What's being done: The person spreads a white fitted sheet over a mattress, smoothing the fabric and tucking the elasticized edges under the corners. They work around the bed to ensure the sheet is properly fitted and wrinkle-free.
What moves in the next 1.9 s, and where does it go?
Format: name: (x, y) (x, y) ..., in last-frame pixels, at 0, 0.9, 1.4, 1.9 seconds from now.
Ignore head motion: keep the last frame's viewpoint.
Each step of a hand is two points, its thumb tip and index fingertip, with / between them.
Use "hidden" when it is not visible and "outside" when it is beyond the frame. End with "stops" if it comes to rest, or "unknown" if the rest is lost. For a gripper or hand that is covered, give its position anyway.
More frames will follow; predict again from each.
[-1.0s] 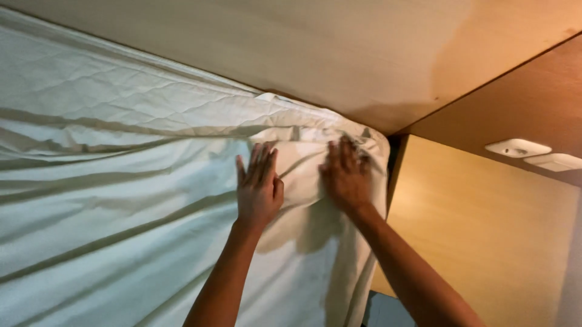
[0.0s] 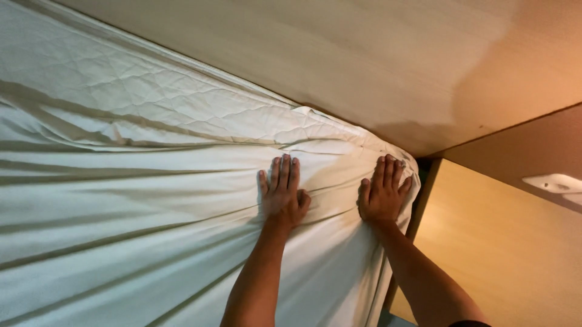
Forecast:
white fitted sheet: (195, 232) (192, 232) (131, 253) (104, 247)
left hand: (304, 192)/(294, 158) (301, 184)/(290, 151) (249, 194)/(238, 165) (204, 193)/(196, 165)
right hand: (366, 179)/(383, 158) (363, 171)/(379, 149) (318, 175)/(324, 154) (240, 167)/(241, 155)

